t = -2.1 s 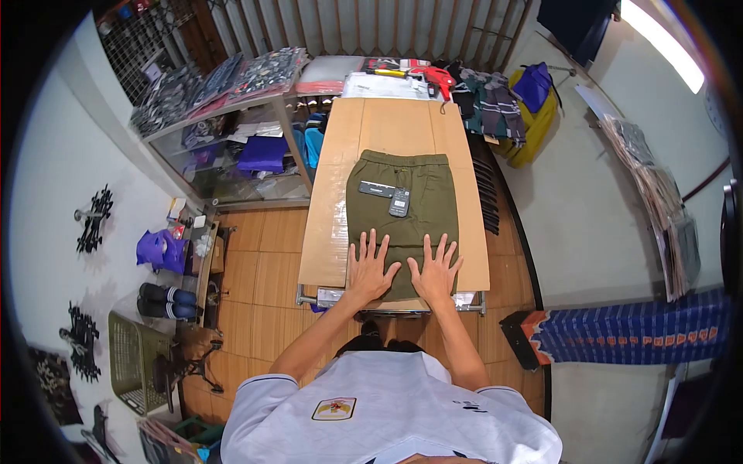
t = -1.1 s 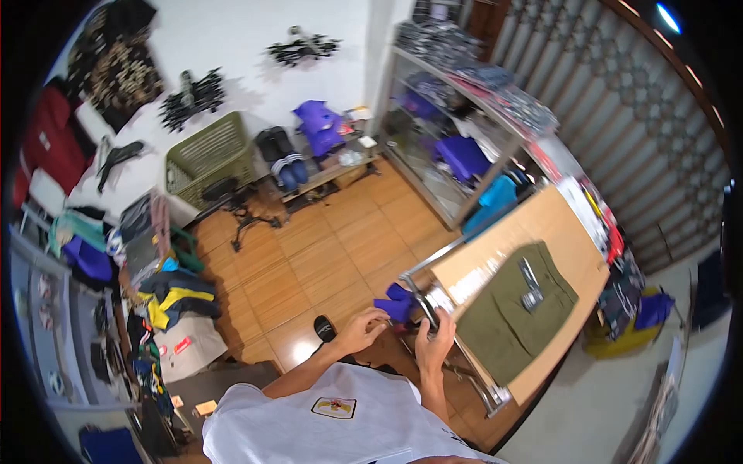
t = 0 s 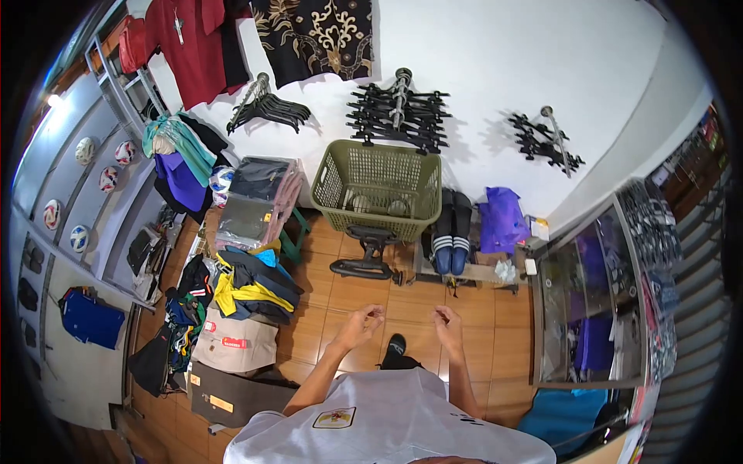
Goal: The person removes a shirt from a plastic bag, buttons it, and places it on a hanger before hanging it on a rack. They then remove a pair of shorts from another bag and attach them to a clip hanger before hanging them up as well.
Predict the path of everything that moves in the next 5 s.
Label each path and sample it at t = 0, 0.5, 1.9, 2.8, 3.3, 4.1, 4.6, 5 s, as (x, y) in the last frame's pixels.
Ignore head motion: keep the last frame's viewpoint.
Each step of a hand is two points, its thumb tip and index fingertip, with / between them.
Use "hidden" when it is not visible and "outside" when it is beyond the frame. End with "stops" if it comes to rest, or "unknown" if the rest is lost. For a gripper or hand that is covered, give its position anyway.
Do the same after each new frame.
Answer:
black clip hanger: hidden hidden (397, 179) outside outside outside outside hidden
left hand: (381, 319)/(382, 308) (366, 218)/(367, 213) (360, 169)/(358, 165) (441, 454)/(450, 452) outside outside outside outside
right hand: (434, 312)/(435, 307) (441, 200)/(441, 197) (456, 200)/(457, 203) outside outside outside unknown

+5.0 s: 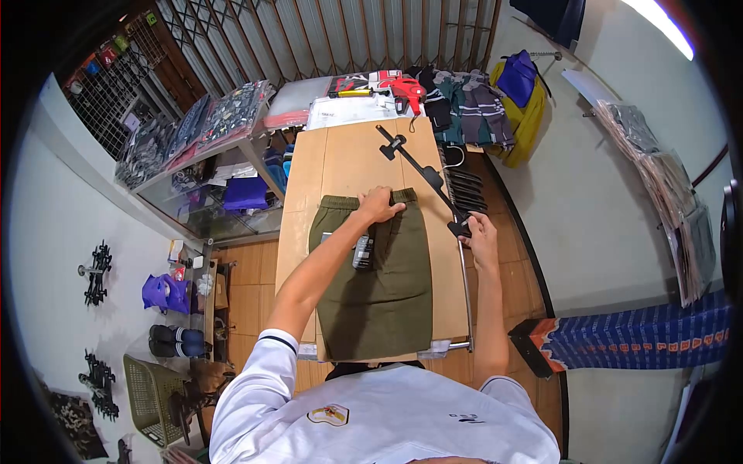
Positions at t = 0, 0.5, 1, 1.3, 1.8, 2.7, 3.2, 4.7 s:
black clip hanger: (426, 179) (384, 149) (366, 152) (362, 161) (358, 193) (357, 192) (361, 187) (368, 193)
left hand: (403, 207)/(390, 190) (404, 209)/(392, 190) (403, 210)/(393, 194) (403, 210)/(392, 194) (403, 209)/(392, 192) (329, 211)/(299, 207) (334, 199)/(324, 205) (319, 198)/(319, 200)
right hand: (471, 216)/(466, 213) (434, 174)/(430, 173) (410, 170)/(407, 170) (409, 174)/(406, 176) (405, 180)/(405, 181) (322, 188)/(321, 180) (318, 178)/(320, 181) (326, 183)/(329, 182)

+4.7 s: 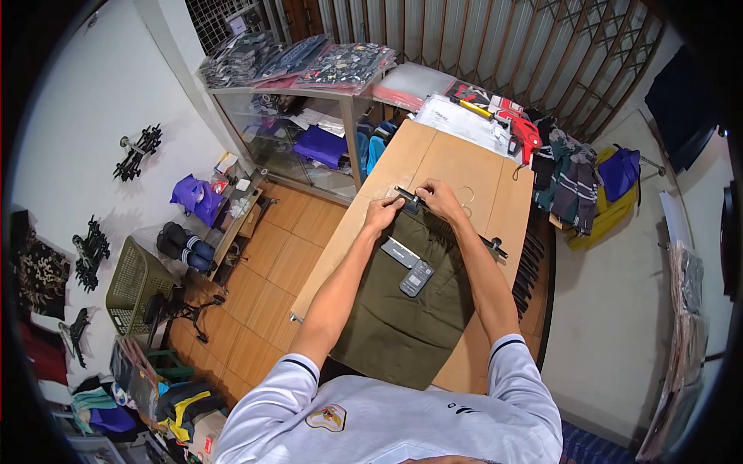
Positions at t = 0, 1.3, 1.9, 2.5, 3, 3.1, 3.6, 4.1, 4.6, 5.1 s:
olive green shorts: (409, 296) (381, 362) outside outside outside outside hidden hidden hidden hidden
black clip hanger: (453, 222) (431, 312) outside outside outside outside hidden hidden hidden hidden
left hand: (403, 200)/(400, 201) (359, 277)/(369, 272) (367, 455)/(377, 453) outside outside unknown
right hand: (418, 190)/(420, 190) (477, 372)/(485, 356) outside outside outside outside unknown

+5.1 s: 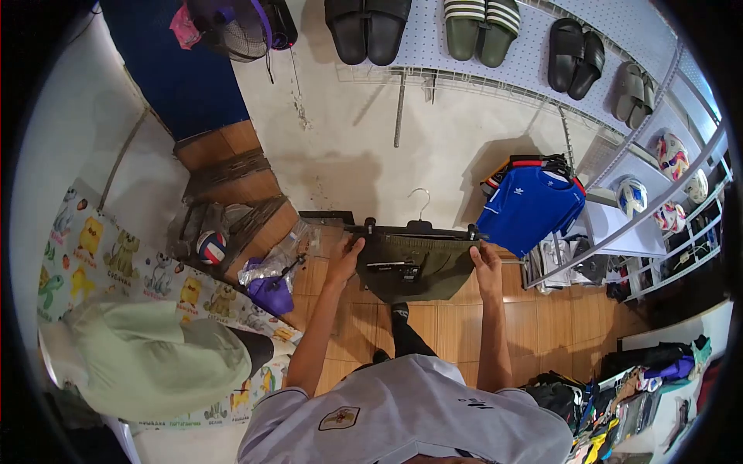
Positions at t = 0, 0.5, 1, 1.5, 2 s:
olive green shorts: (414, 268) (416, 186) (401, 171) stops
black clip hanger: (418, 230) (415, 161) (401, 150) stops
left hand: (363, 238)/(364, 238) (373, 163)/(373, 165) (361, 150)/(359, 153) (344, 192)/(342, 195) (358, 359)/(360, 360)
right hand: (472, 248)/(474, 240) (458, 171)/(459, 167) (438, 157)/(439, 155) (439, 193)/(442, 192) (438, 300)/(437, 301)

